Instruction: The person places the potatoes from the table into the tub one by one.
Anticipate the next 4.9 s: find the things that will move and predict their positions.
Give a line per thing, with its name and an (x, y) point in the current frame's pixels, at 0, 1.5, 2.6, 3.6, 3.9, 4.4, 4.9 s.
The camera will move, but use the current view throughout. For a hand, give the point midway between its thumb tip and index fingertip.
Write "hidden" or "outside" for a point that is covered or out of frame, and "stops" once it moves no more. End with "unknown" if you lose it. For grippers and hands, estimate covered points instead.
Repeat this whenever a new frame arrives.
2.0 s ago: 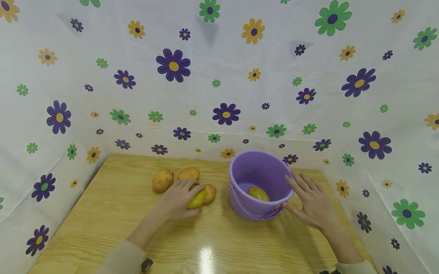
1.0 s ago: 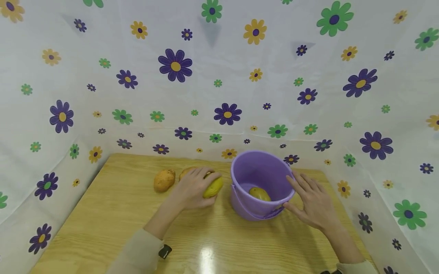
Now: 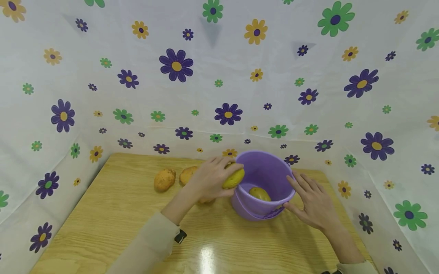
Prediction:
greenish-yellow potato: (233, 177) (255, 171) (256, 174) (257, 184) stops
left hand: (241, 176) (260, 171) (260, 175) (262, 175) (262, 175) (259, 178) (258, 180)

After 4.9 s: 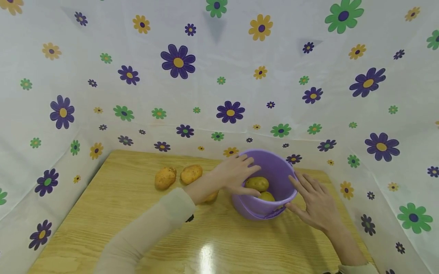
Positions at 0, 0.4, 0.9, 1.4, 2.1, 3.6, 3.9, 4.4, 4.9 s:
left hand: (260, 180) (256, 182) (245, 184) (232, 183) (221, 187) (218, 193) stops

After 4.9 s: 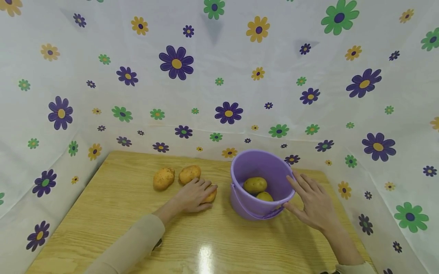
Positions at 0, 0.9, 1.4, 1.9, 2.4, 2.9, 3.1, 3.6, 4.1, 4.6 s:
orange-brown potato: (209, 196) (210, 198) (209, 198) (208, 196) (208, 190) (211, 184) (211, 181) (210, 174) (215, 168) (226, 167)
left hand: (216, 194) (216, 196) (216, 196) (216, 193) (216, 187) (220, 181) (219, 178) (219, 171) (225, 165) (234, 166)

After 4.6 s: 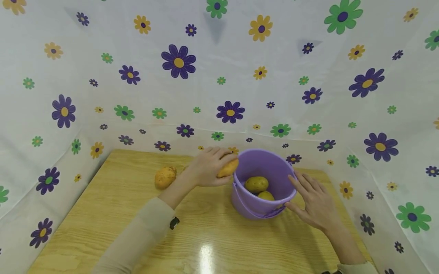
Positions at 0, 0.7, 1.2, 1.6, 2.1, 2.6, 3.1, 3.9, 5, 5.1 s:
orange-brown potato: (228, 167) (243, 169) (250, 171) (253, 172) (254, 172) (255, 173) (251, 178) (248, 181) stops
left hand: (236, 165) (251, 168) (256, 170) (259, 172) (260, 171) (260, 172) (261, 172) (258, 174) (243, 179) (241, 178)

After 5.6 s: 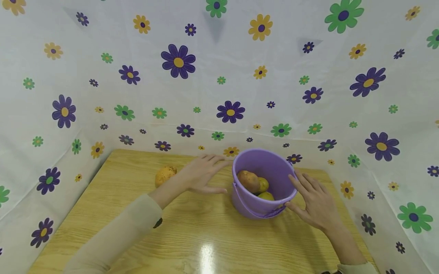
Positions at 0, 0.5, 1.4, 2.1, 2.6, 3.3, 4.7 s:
left hand: (231, 174) (221, 172) (209, 172) (205, 168) (203, 169) (200, 170) (201, 172)

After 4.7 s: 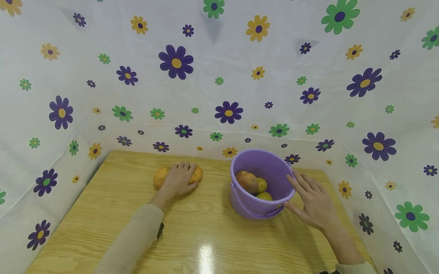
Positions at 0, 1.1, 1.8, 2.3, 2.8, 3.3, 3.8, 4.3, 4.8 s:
large golden potato: (195, 174) (201, 174) (209, 171) (212, 166) (217, 162) (226, 158) (238, 161) (250, 165) (258, 167)
left hand: (199, 172) (206, 172) (213, 169) (217, 164) (222, 160) (230, 156) (242, 160) (252, 164) (261, 166)

